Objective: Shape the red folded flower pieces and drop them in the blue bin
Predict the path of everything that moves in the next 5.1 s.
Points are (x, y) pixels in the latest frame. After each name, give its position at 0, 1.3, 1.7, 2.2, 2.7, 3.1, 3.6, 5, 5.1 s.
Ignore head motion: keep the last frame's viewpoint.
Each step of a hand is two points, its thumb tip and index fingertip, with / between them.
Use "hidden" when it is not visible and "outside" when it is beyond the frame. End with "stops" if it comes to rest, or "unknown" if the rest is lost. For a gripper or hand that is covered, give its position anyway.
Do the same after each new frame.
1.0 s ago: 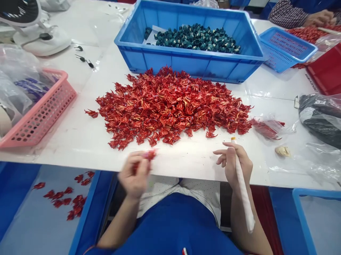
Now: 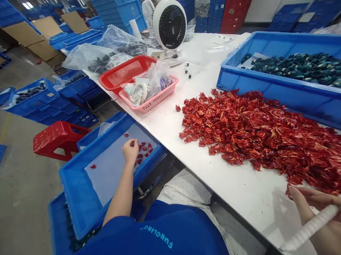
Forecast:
white-wrapped brush with orange tip: (309, 229) outside outside outside (339, 239) (334, 236) (297, 183) outside outside
red folded flower piece: (291, 191) (287, 169) (289, 169) (285, 171) (286, 177) (283, 176) (270, 167) (269, 177) (270, 176)
red folded flower piece: hidden hidden hidden hidden hidden hidden (300, 168) (291, 170) (291, 170)
left hand: (136, 140)/(137, 141) (298, 176)/(267, 165) (299, 171)/(275, 173) (296, 174)/(273, 174) (285, 179)/(277, 179) (279, 178)/(279, 181) (271, 172)/(270, 164) (294, 168)/(279, 179) (293, 165)/(273, 177)
right hand: (288, 191)/(303, 197) (331, 179)/(296, 179) (289, 174)/(291, 172) (282, 175)/(290, 177) (280, 184)/(297, 186) (280, 182)/(305, 197) (290, 162)/(304, 174) (296, 175)/(295, 176) (295, 174)/(295, 178)

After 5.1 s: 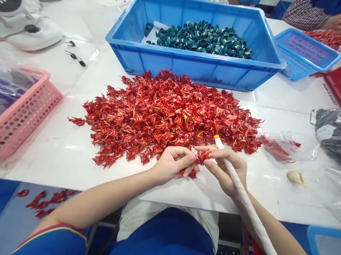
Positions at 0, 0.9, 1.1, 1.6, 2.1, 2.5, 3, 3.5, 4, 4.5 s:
white-wrapped brush with orange tip: (245, 198) (233, 202) (232, 201) (231, 203) (203, 197) (232, 195) (221, 183) (220, 195) (237, 203) (226, 202)
red folded flower piece: (191, 171) (192, 173) (192, 173) (192, 173) (193, 174) (210, 163) (204, 159) (201, 158) (199, 159) (203, 157)
red folded flower piece: (202, 157) (202, 160) (203, 159) (202, 156) (181, 152) (176, 158) (182, 174) (179, 159) stops
left hand: (200, 155)/(196, 166) (197, 163)/(193, 169) (198, 163)/(195, 167) (195, 161)/(194, 164) (183, 146)/(175, 140) (200, 158)/(192, 161) (203, 164)/(205, 169) (205, 163)/(193, 159) (201, 156)/(192, 158) (203, 163)/(194, 164)
right hand: (205, 161)/(207, 163) (200, 166)/(205, 165) (198, 168)/(213, 168) (200, 163)/(218, 170) (196, 176)/(197, 177) (209, 172)/(232, 171) (199, 168)/(216, 179) (204, 164)/(214, 163) (208, 163)/(209, 159) (202, 164)/(205, 161)

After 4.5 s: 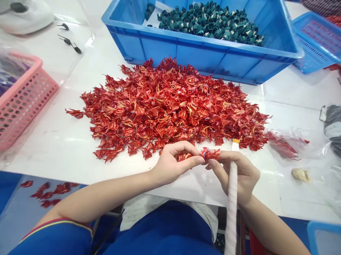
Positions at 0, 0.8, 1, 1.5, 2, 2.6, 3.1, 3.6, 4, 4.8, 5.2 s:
white-wrapped brush with orange tip: (233, 200) (224, 202) (235, 206) (241, 167) (232, 139) (238, 143) (246, 153) (215, 180) (233, 200) (226, 201) (225, 200)
red folded flower piece: (210, 154) (211, 159) (211, 158) (204, 149) (198, 159) (199, 162) (199, 161) (191, 157) (197, 170) stops
red folded flower piece: (183, 157) (183, 156) (183, 156) (183, 156) (186, 151) (183, 153) (184, 152) (184, 156) (183, 168) hidden hidden
red folded flower piece: hidden hidden hidden hidden hidden (243, 136) (238, 135) (203, 151) (205, 153) stops
left hand: (210, 159)/(199, 160) (203, 161)/(202, 162) (202, 161)/(204, 163) (202, 154)/(194, 159) (204, 159)/(197, 145) (208, 157)/(203, 155) (208, 155)/(203, 155) (212, 161)/(209, 149) (205, 149)/(209, 163) (206, 150)/(204, 168) (210, 153)/(199, 165)
right hand: (207, 160)/(211, 157) (202, 165)/(220, 169) (203, 164)/(223, 175) (228, 138)/(242, 150) (223, 129)/(231, 136) (231, 133)/(242, 138) (234, 137)/(247, 149) (206, 161)/(216, 177) (209, 155)/(211, 149) (206, 156)/(210, 153) (208, 154)/(211, 155)

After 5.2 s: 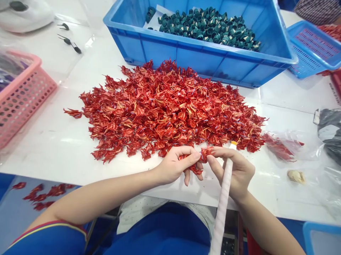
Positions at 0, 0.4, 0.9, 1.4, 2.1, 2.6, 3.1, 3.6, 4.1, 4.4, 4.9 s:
white-wrapped brush with orange tip: (223, 200) (219, 199) outside (247, 151) (252, 153) (236, 182) (212, 197) (230, 207) (213, 205) (243, 191) (282, 173)
red folded flower piece: hidden hidden (186, 160) (186, 160) (186, 159) (186, 158) (184, 156) (182, 152) (183, 158) stops
red folded flower piece: (206, 154) (207, 152) (249, 147) (304, 141) stops
red folded flower piece: hidden hidden hidden hidden (258, 142) (218, 150) (206, 158) (207, 158) (205, 155) (243, 146) hidden
left hand: (209, 154)/(198, 166) (209, 155)/(200, 165) (209, 159)/(204, 162) (213, 161)/(201, 168) (212, 163)/(202, 166) (208, 160)/(209, 147) (210, 158)/(202, 155) (204, 150)/(194, 155) (208, 158)/(197, 162) (205, 161)/(199, 165) (205, 159)/(198, 162)
right hand: (207, 155)/(210, 156) (209, 155)/(212, 156) outside (243, 140)/(258, 145) (251, 142)/(260, 148) (225, 152)/(241, 158) (209, 160)/(211, 165) (206, 162)/(212, 160) (204, 160)/(209, 159) (237, 149)/(249, 151) (279, 150)/(288, 161)

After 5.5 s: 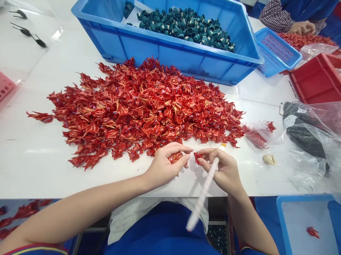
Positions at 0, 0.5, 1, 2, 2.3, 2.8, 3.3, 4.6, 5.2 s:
white-wrapped brush with orange tip: (205, 188) (259, 204) (220, 205) (251, 161) (285, 138) (237, 153) (252, 203) (206, 206) (205, 210)
red folded flower piece: (175, 157) (177, 160) (176, 159) (176, 158) (175, 157) (175, 157) (178, 160) (177, 162) (177, 166)
red folded flower piece: (199, 157) (201, 160) (199, 159) (256, 138) hidden hidden hidden hidden hidden
red folded flower piece: hidden hidden hidden hidden hidden (241, 139) (221, 158) (198, 157) (198, 160)
left hand: (191, 155)/(194, 153) (203, 163)/(191, 165) (201, 162)/(191, 165) (201, 161)/(190, 163) (200, 160)/(189, 162) (200, 159)/(191, 160) (200, 164)/(197, 159) (202, 163)/(191, 165) (193, 162)/(191, 168)
right hand: (199, 159)/(209, 166) (207, 156)/(209, 160) (199, 162)/(202, 161) (252, 142)/(257, 142) (284, 129)/(288, 132) (232, 141)/(246, 147) (221, 159)/(235, 167) (196, 162)/(201, 160) (196, 166)/(200, 163)

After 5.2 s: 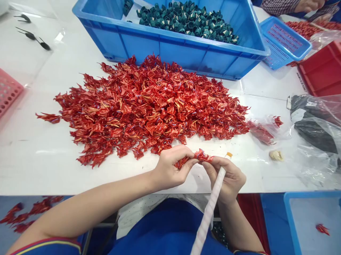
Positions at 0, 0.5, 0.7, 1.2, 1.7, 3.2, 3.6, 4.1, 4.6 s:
white-wrapped brush with orange tip: (210, 205) (208, 205) (231, 206) (253, 204) (238, 205) (258, 210) (245, 211) (247, 210) (245, 220)
left hand: (197, 159)/(196, 164) (197, 160)/(197, 166) (200, 161)/(196, 167) (198, 160)/(195, 165) (195, 161)/(194, 166) (197, 161)/(195, 165) (196, 161)/(194, 166) (195, 161)/(196, 167) (202, 164)/(197, 166)
right hand: (200, 163)/(204, 159) (199, 161)/(214, 171) (211, 156)/(216, 168) (208, 166)/(215, 174) (202, 163)/(206, 175) (206, 169)/(213, 180) (201, 166)/(205, 177) (205, 165)/(209, 175) (236, 163)/(225, 160)

